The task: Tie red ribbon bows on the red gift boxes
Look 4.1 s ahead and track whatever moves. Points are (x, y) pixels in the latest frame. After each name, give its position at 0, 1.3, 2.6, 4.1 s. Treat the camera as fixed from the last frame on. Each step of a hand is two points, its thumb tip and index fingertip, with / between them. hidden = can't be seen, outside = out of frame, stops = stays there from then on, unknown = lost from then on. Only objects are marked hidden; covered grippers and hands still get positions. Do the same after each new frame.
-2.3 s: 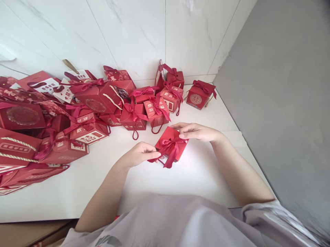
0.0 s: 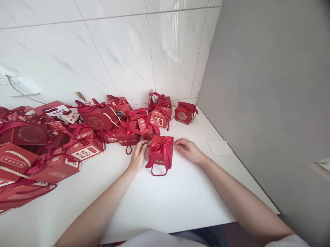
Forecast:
small red gift box with ribbon bow: (161, 152) (162, 152) (156, 154) (155, 156)
left hand: (145, 144)/(148, 143) (143, 151)/(146, 148) (153, 139)/(153, 148) (156, 149)/(148, 156)
right hand: (177, 147)/(174, 146) (177, 149)/(174, 149) (169, 170)/(162, 171) (160, 144)/(164, 152)

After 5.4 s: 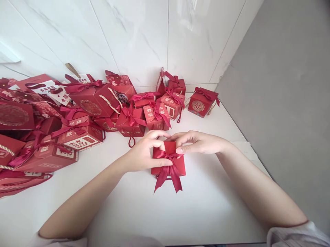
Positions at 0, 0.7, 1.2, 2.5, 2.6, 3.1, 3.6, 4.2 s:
left hand: (172, 164)/(159, 158) (167, 147)/(151, 153) (162, 146)/(155, 153) (161, 148)/(155, 155) (161, 147)/(154, 154) (163, 144)/(163, 142) (156, 154)/(154, 159) (158, 155)/(151, 163)

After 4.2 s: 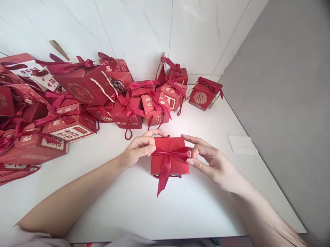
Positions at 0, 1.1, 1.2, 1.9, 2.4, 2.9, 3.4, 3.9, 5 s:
small red gift box with ribbon bow: (170, 156) (174, 152) (174, 148) (180, 161) (180, 161) (178, 161) (176, 160) (176, 162) (177, 151)
left hand: (156, 148)/(148, 156) (164, 178)/(152, 123) unknown
right hand: (188, 160)/(196, 166) (199, 151)/(198, 166) (198, 160)/(200, 174) (208, 148)/(202, 143) (201, 156)/(207, 165) (191, 179)/(198, 176) (191, 171)/(186, 163) (196, 175)/(186, 177) (199, 153)/(208, 170)

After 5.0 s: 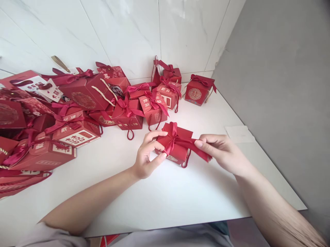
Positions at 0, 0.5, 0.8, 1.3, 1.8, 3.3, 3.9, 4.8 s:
small red gift box with ribbon bow: (175, 144) (182, 153) (182, 152) (182, 151) (183, 150) (181, 153) (181, 155) (182, 156)
left hand: (165, 155)/(164, 155) (169, 159)/(168, 160) (169, 156)/(170, 160) (166, 150)/(168, 158) (169, 147)/(167, 156) (166, 135)/(163, 149) (170, 139)/(166, 151) (174, 150)/(163, 157)
right hand: (195, 143)/(205, 157) (196, 140)/(203, 149) (194, 143)/(198, 149) (197, 139)/(202, 150) (194, 143)/(197, 148) (201, 157)/(213, 166) (193, 147)/(189, 145) (192, 148)/(202, 161)

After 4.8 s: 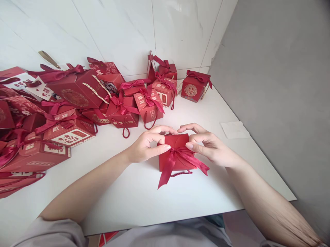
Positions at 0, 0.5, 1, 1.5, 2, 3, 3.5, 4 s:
small red gift box with ribbon bow: (176, 153) (177, 152) (177, 153) (177, 152) (177, 154) (167, 136) (163, 130) (164, 130)
left hand: (169, 147)/(158, 155) (169, 146)/(157, 154) (178, 146)/(161, 155) (177, 168)/(171, 155) (174, 185)/(157, 124) unknown
right hand: (187, 145)/(196, 157) (187, 144)/(197, 155) (193, 138)/(186, 153) (196, 130)/(189, 149) (199, 123)/(182, 122) (181, 139)/(175, 127) (179, 141)/(180, 119) (178, 151)/(187, 159)

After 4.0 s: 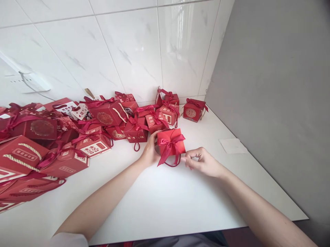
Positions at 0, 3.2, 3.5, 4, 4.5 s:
small red gift box with ribbon bow: (170, 143) hidden (176, 142) (181, 138) (180, 137)
right hand: (182, 158)/(191, 167) (187, 151)/(184, 135) (182, 151)/(182, 134) (189, 140)/(182, 141) (190, 140)/(181, 141)

